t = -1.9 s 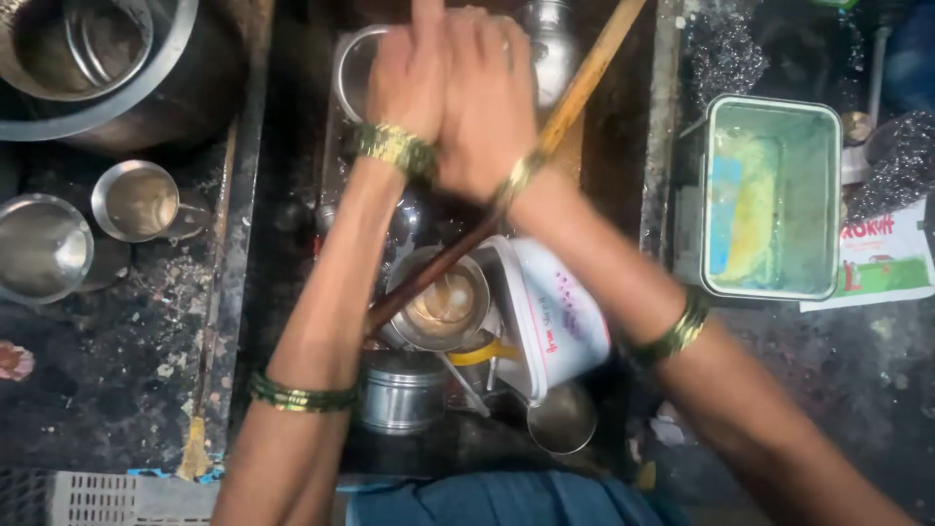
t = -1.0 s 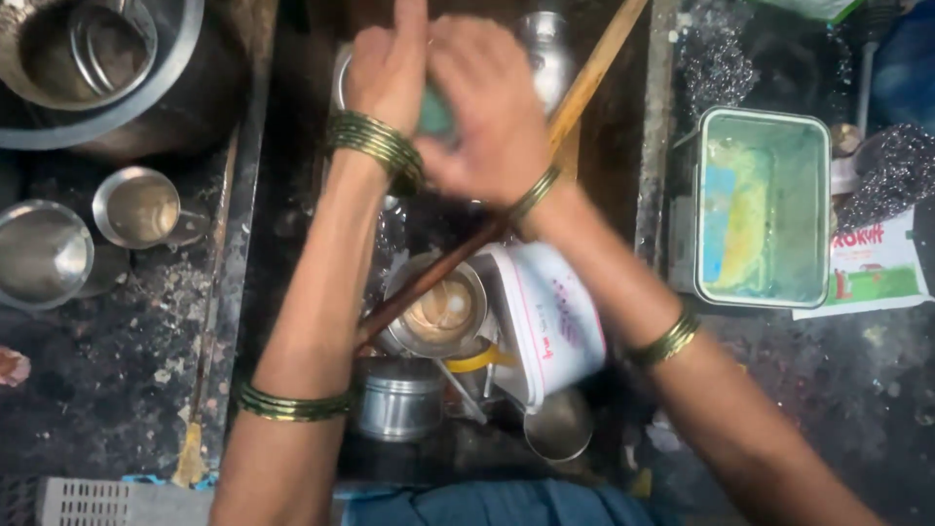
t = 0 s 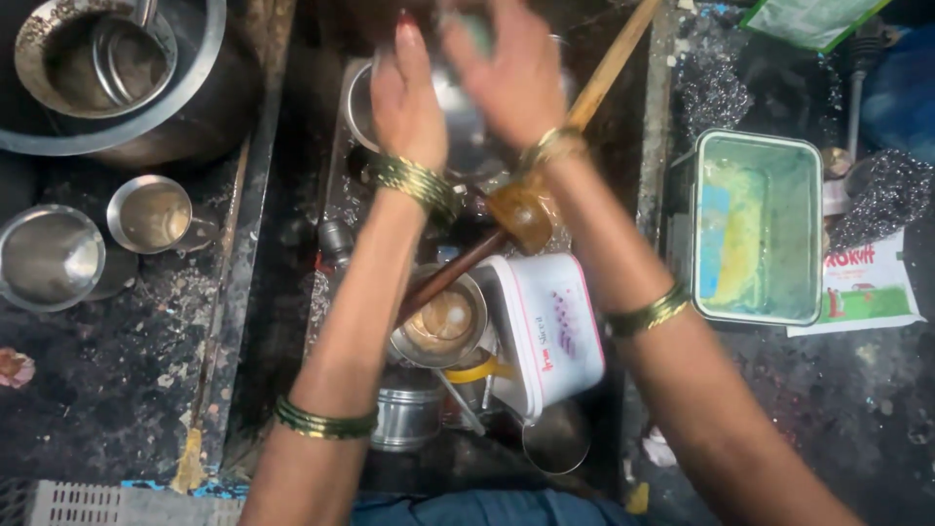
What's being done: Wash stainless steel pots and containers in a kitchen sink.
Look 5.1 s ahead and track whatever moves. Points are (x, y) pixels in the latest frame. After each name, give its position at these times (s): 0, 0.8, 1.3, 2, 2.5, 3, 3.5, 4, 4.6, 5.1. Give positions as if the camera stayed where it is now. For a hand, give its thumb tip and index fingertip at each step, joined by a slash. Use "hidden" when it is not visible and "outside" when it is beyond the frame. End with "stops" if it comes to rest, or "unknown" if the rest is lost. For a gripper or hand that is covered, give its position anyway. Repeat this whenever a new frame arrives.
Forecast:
round stainless steel pot: (460, 102) (450, 74) (417, 63) (426, 80) (436, 80) (440, 79) (449, 63) (439, 66) (433, 65) (438, 59)
green scouring pad: (470, 35) (535, 80) hidden hidden hidden hidden hidden hidden hidden (425, 74)
left hand: (405, 29)/(413, 23) (321, 70)/(399, 41) (329, 48)/(388, 31) (329, 60)/(374, 40) (341, 62)/(378, 32) (339, 55)/(374, 32) (372, 57)/(418, 49) (368, 70)/(406, 49) (347, 65)/(403, 50) (363, 74)/(420, 63)
right hand: (446, 17)/outside (530, 9)/(486, 15) (412, 123)/(396, 98) (425, 159)/(408, 114) (394, 132)/(389, 95) (438, 170)/(424, 134) (418, 130)/(417, 94) (444, 139)/(425, 99) (445, 142)/(434, 106) (424, 125)/(419, 82)

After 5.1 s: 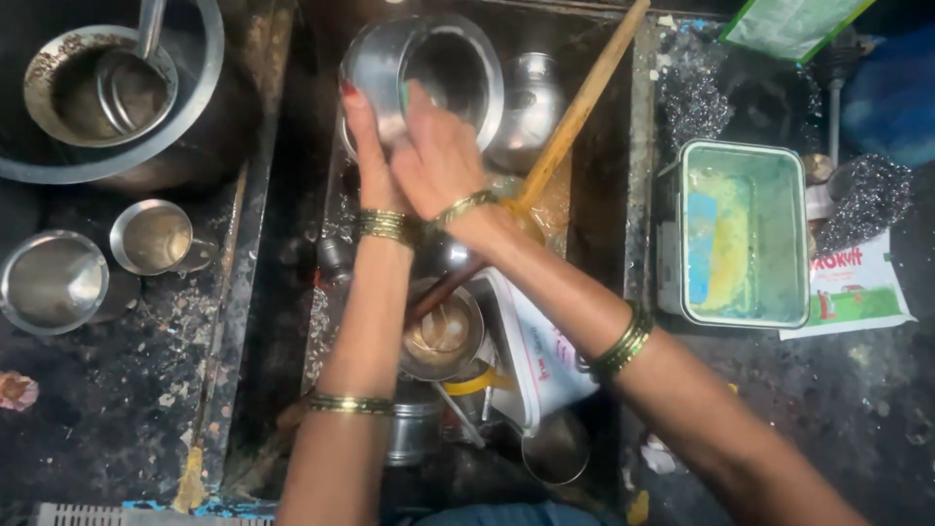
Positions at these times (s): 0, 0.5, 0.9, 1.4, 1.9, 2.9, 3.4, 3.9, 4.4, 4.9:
round stainless steel pot: (421, 85) (443, 117) (438, 119) (430, 108) (432, 96) (434, 111) stops
left hand: (347, 103)/(404, 88) (362, 121)/(415, 103) (359, 119)/(411, 100) (352, 95)/(397, 77) (354, 106)/(394, 92) (369, 115)/(399, 97) (357, 106)/(397, 87) (356, 123)/(396, 105) (346, 117)/(388, 94) (353, 116)/(399, 100)
right hand: (409, 149)/(403, 107) (412, 137)/(409, 136) (403, 147)/(410, 142) (432, 210)/(410, 159) (391, 180)/(398, 152) (405, 176)/(406, 150) (428, 174)/(415, 149) (415, 165)/(408, 128) (426, 182)/(408, 145) (412, 163)/(404, 129)

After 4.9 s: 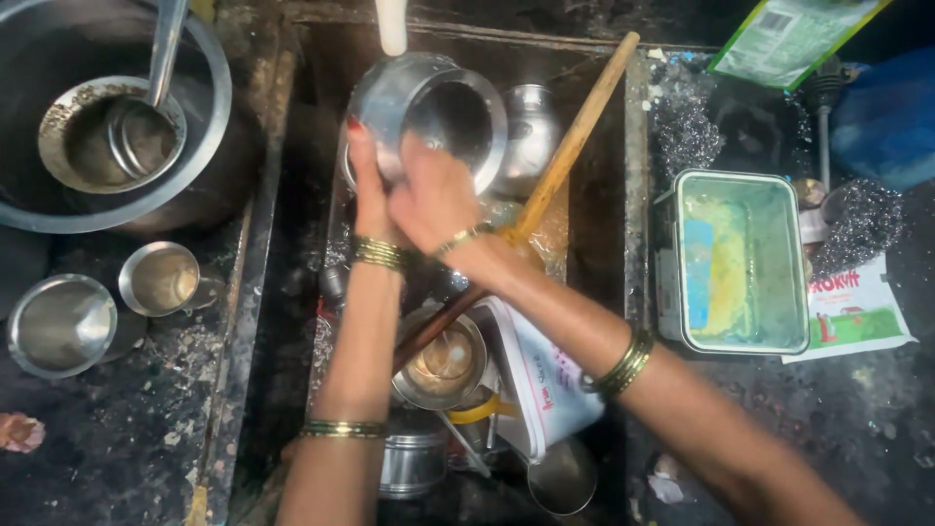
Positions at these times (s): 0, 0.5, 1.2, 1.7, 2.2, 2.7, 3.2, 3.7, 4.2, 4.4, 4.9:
round stainless steel pot: (425, 124) (419, 127) (444, 154) (435, 139) (424, 148) (418, 154) (398, 198) (431, 178) (438, 147) (461, 132) (548, 130)
green scouring pad: hidden hidden hidden (407, 191) (411, 182) (416, 172) (420, 162) (467, 150) (483, 203) (489, 219) (628, 164)
left hand: (351, 134)/(396, 117) (344, 139)/(385, 115) (366, 163)/(404, 142) (367, 142)/(401, 129) (355, 149)/(396, 135) (335, 137)/(393, 127) (363, 99)/(370, 125) (399, 90)/(414, 141) (344, 133)/(382, 130) (409, 118)/(422, 115) (558, 82)/(533, 92)
right hand: (410, 179)/(401, 146) (422, 196)/(406, 165) (422, 202)/(419, 194) (397, 216)/(378, 155) (429, 243)/(419, 218) (470, 121)/(437, 133) (405, 229)/(375, 175) (425, 245)/(421, 155) (501, 119)/(495, 110) (538, 126)/(496, 142) (622, 126)/(610, 91)

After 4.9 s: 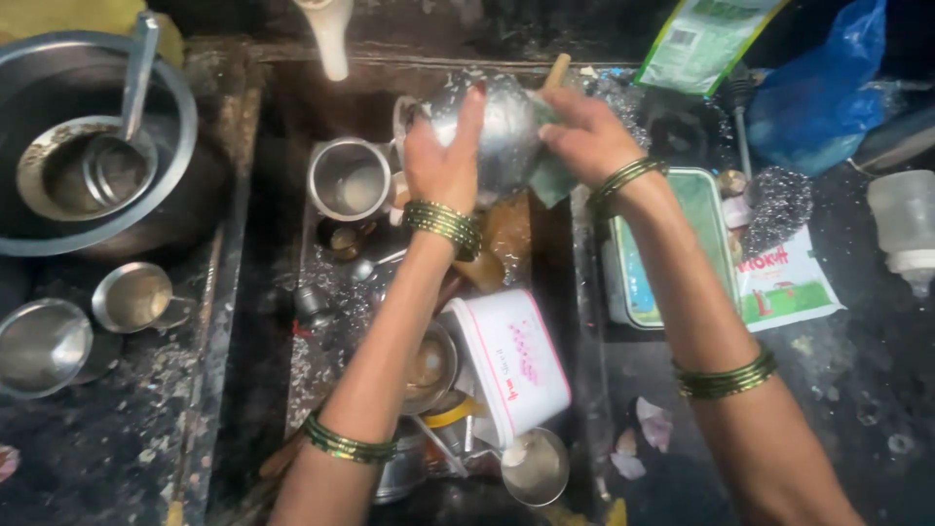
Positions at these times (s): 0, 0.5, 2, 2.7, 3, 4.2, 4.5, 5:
round stainless steel pot: (479, 139) (548, 131) (412, 146) (401, 169) (404, 161) (383, 148) (395, 144) (379, 152)
green scouring pad: (552, 161) (604, 99) (610, 107) stops
white plastic tap: (327, 28) (327, 28) outside hidden hidden hidden hidden (351, 56)
left hand: (478, 95)/(462, 108) (510, 63)/(513, 103) (377, 24)/(382, 13) (391, 98)/(389, 94) (392, 76)/(375, 52) (333, 59)/(355, 76) (347, 53)/(356, 93) (335, 53)/(359, 88)
right hand: (546, 129)/(534, 100) (615, 96)/(599, 74) outside outside outside (368, 80)/(375, 91) (384, 87)/(393, 102) (344, 111)/(356, 83)

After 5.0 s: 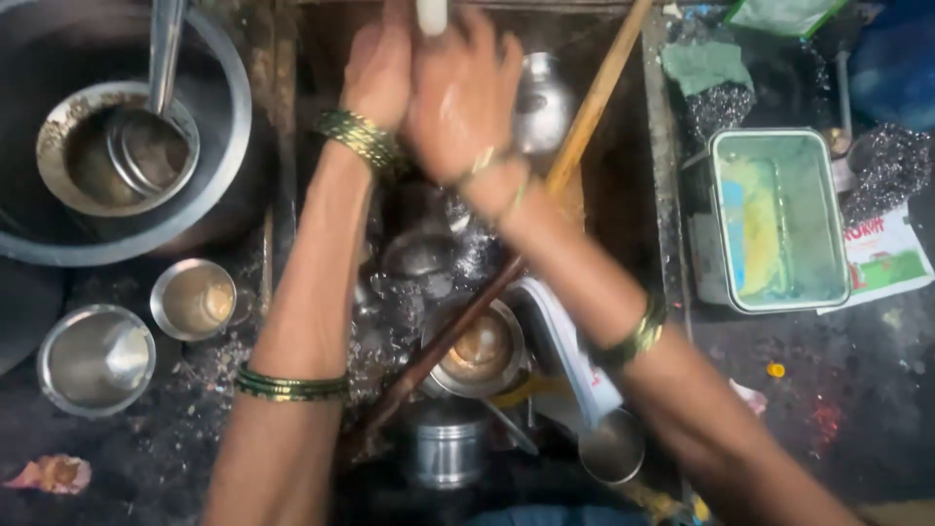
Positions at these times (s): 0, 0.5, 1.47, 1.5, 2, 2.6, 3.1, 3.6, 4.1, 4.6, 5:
round stainless steel pot: (435, 117) (434, 119) (446, 122) (445, 127) (415, 122) (423, 101) (424, 91) (406, 117) (407, 93) (410, 106) (416, 97)
left hand: outside/(410, 38) outside/(415, 41) (381, 26)/(393, 74) (376, 32)/(391, 74) (351, 102)/(383, 87) (319, 87)/(380, 80) (337, 89)/(387, 84) (299, 89)/(379, 73) (309, 79)/(369, 64) (348, 96)/(355, 103) (340, 78)/(386, 73)
right hand: (402, 68)/(417, 33) (406, 32)/(415, 34) (442, 35)/(437, 48) (456, 39)/(442, 49) (480, 81)/(462, 87) (392, 141)/(403, 122) (385, 155)/(390, 131) (431, 187)/(424, 186) (414, 131)/(404, 99) (392, 164)/(403, 158) (433, 182)/(413, 160)

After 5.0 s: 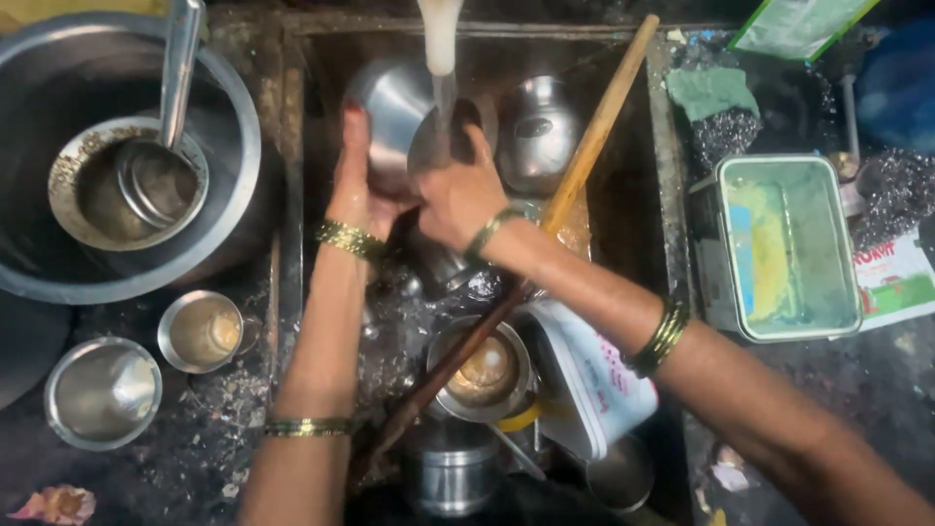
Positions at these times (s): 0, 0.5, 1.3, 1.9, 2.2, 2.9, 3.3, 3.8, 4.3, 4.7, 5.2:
round stainless steel pot: (418, 129) (409, 114) (426, 136) (455, 150) (423, 163) (441, 183) (431, 188) (429, 194) (439, 201) (402, 196) (412, 145)
left hand: (346, 113)/(388, 106) (329, 128)/(384, 109) (318, 146)/(396, 135) (376, 140)/(411, 137) (367, 82)/(388, 114) (427, 104)/(434, 118) (420, 114)/(426, 128) (443, 104)/(418, 126) (405, 119)/(398, 156) (361, 156)/(390, 156) (323, 139)/(373, 132)
right hand: (434, 208)/(415, 187) (399, 206)/(395, 171) (439, 213)/(421, 197) (503, 120)/(455, 147) (481, 111)/(469, 84) (428, 129)/(432, 122) (420, 137)/(427, 122) (416, 120)/(416, 104) (440, 128)/(442, 118) (460, 150)/(434, 165) (388, 151)/(417, 129)

